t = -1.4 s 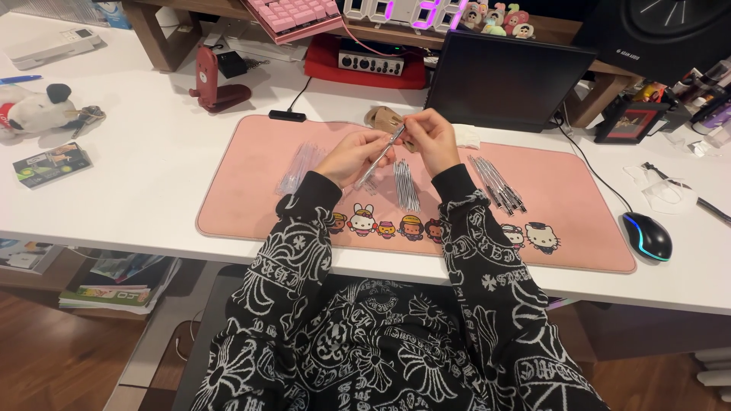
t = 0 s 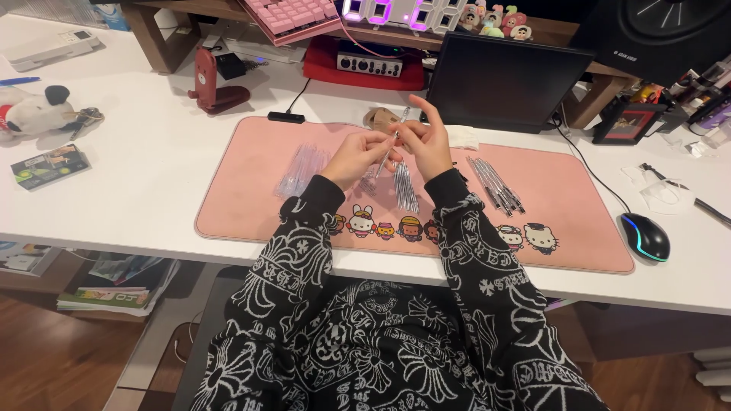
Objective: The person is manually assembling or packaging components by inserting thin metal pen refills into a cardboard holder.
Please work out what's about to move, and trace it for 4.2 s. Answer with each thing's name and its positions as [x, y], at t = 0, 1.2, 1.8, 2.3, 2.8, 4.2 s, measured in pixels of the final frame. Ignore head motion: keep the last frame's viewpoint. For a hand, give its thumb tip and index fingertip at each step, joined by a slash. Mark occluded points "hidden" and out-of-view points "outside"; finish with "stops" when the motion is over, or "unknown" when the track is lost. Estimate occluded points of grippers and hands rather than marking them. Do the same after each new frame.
assembled clear pen with black clicker: [387, 152] [368, 129] [373, 127] [377, 127] [383, 145] [391, 133]
left hand: [396, 141]/[403, 142] [347, 105]/[356, 109] [352, 106]/[364, 109] [371, 115]/[382, 119] [388, 136]/[394, 151] [378, 129]/[389, 136]
right hand: [398, 125]/[410, 94] [376, 154]/[374, 123] [409, 128]/[381, 126] [407, 123]/[380, 124] [400, 123]/[394, 124] [413, 121]/[409, 115]

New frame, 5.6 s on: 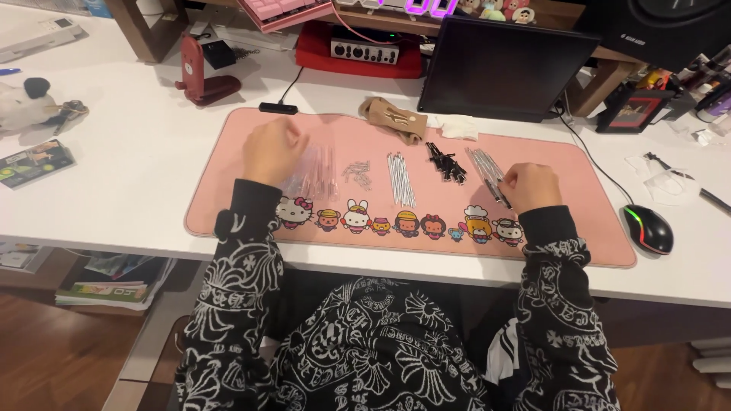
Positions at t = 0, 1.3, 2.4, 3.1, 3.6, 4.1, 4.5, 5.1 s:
brown cardboard holder: [393, 119] [371, 109] [397, 97] [399, 108] [403, 110] [390, 106] [410, 110] [404, 108]
clear pen barrel: hidden hidden hidden [390, 121] [404, 116] [395, 117] [405, 118] [404, 117]
left hand: [311, 135]/[296, 139] [290, 162]/[290, 160] [396, 115]/[396, 112] [391, 130]/[389, 130] [401, 134]/[395, 131] [395, 127]/[389, 125] [406, 130]/[399, 133] [402, 134]/[398, 130]
right hand: [505, 185]/[507, 180] [387, 117]/[390, 115] [400, 109]/[397, 102] [411, 98]/[404, 96] [419, 96]/[411, 95] [397, 102]/[391, 101] [427, 95]/[419, 93] [418, 97]/[410, 96]

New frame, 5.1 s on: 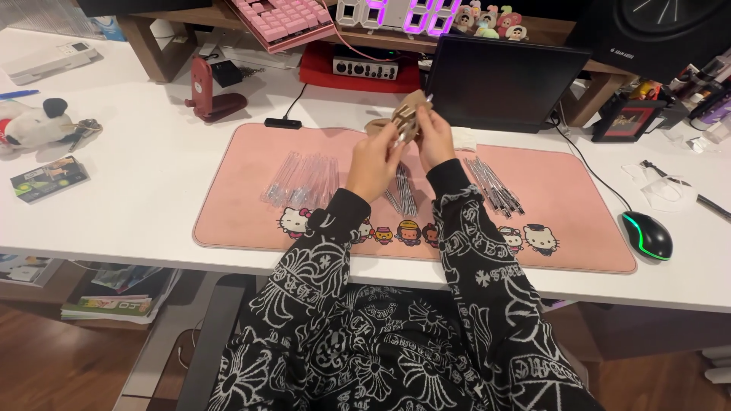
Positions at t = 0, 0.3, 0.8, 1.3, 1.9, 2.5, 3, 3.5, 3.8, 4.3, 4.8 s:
brown cardboard holder: [407, 119] [417, 118] [403, 119] [403, 117] [410, 116] [410, 122] [395, 129] [397, 128] [404, 117] [400, 120] [398, 118]
clear pen barrel: [405, 128] [408, 132] [405, 124] [402, 122] [405, 125] [398, 125] [370, 111] [356, 105] [394, 119] [395, 126] [396, 125]
left hand: [404, 145]/[400, 140] [401, 140]/[399, 144] [400, 139]/[395, 141] [397, 133]/[394, 136] [399, 137]/[394, 138] [391, 127]/[388, 127] [363, 107]/[365, 105] [369, 111]/[373, 112] [396, 137]/[390, 139] [402, 142]/[395, 148] [398, 141]/[393, 145]
right hand: [419, 109]/[411, 108] [434, 101]/[426, 97] [420, 112]/[413, 108] [415, 108]/[407, 113] [425, 107]/[418, 107] [425, 106]/[420, 109] [403, 116]/[402, 111] [406, 114]/[405, 111] [401, 117]/[400, 115] stops

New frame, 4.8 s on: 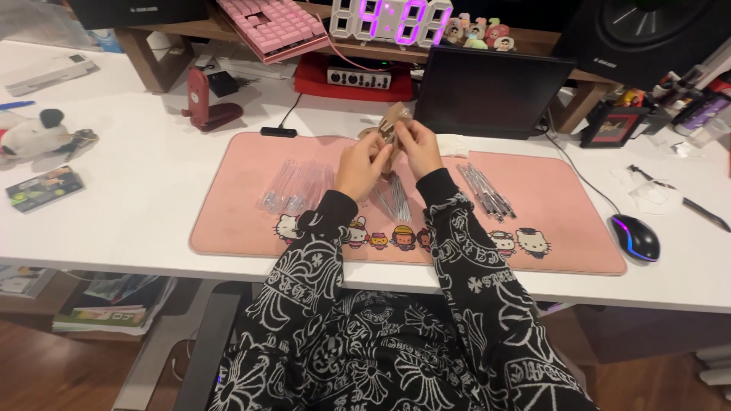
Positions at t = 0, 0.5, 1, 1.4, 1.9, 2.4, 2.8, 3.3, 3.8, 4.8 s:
brown cardboard holder: [391, 126] [404, 125] [404, 128] [397, 125] [404, 123] [400, 123] [401, 129] [393, 131] [393, 136] [387, 143]
clear pen barrel: [388, 132] [396, 132] [394, 136] [389, 133] [394, 131] [391, 134] [388, 132] [364, 122] [336, 122] [340, 126]
left hand: [390, 148]/[386, 152] [393, 157]/[386, 158] [390, 150]/[386, 154] [392, 150]/[387, 150] [389, 146]/[381, 147] [393, 146]/[386, 146] [382, 141]/[382, 135] [363, 122]/[366, 115] [329, 114]/[343, 119] [335, 114]/[346, 123]
right hand: [396, 123]/[391, 126] [415, 113]/[412, 116] [412, 116]/[411, 119] [402, 115]/[400, 120] [412, 111]/[410, 116] [405, 113]/[401, 116] [414, 109]/[410, 111] [403, 116]/[404, 116] [404, 121]/[406, 111] [357, 178]/[361, 175]

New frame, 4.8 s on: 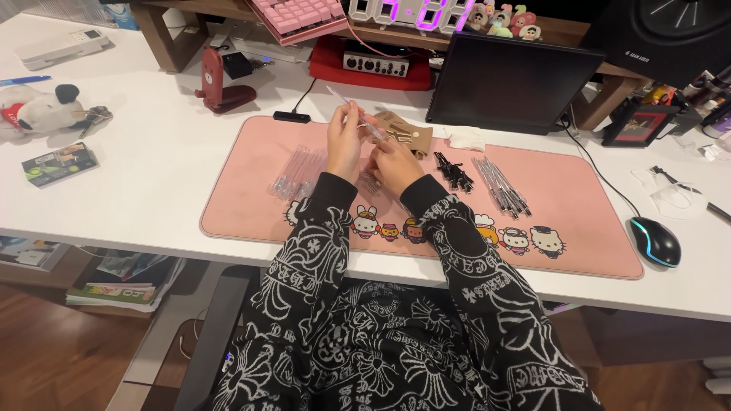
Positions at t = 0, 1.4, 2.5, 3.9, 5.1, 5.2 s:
clear pen barrel: [356, 115] [361, 115] [362, 112] [394, 116] [404, 128] [404, 128]
left hand: [353, 102]/[363, 112] [361, 103]/[369, 113] [360, 104]/[366, 109] [378, 109]/[393, 116] [399, 131]/[399, 132] [402, 133]/[401, 134]
right hand: [370, 169]/[374, 166] [379, 165]/[378, 157] [422, 113]/[421, 110] [430, 112]/[426, 107] stops

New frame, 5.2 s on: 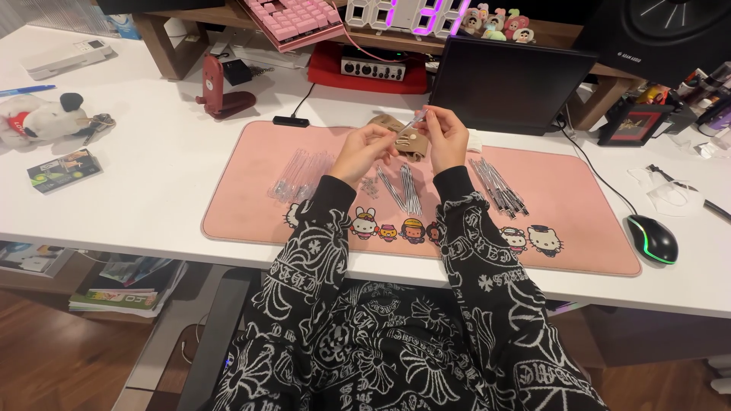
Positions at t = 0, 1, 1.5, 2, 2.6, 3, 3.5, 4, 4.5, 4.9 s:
clear pen barrel: [400, 130] [382, 131] [383, 133] [382, 133] [382, 134] [383, 134] [389, 149] [379, 221] [377, 223] hidden
thin metal pen refill: hidden hidden hidden hidden hidden hidden [428, 162] [430, 146] [425, 146] [411, 141]
left hand: [397, 135]/[397, 136] [386, 127]/[386, 128] [386, 128]/[386, 129] [386, 129]/[386, 130] [385, 129]/[385, 130] [386, 129]/[386, 131] [392, 153]/[389, 150] [374, 224]/[372, 219] [375, 233]/[371, 221] [392, 186]/[381, 181]
right hand: [428, 111]/[424, 104] [382, 183]/[403, 165] [395, 180]/[404, 162] [412, 176]/[418, 178] [415, 171]/[421, 175] [411, 170]/[422, 172] [421, 150]/[423, 151] [429, 134]/[429, 131] [428, 129]/[428, 128] [418, 123]/[419, 122]

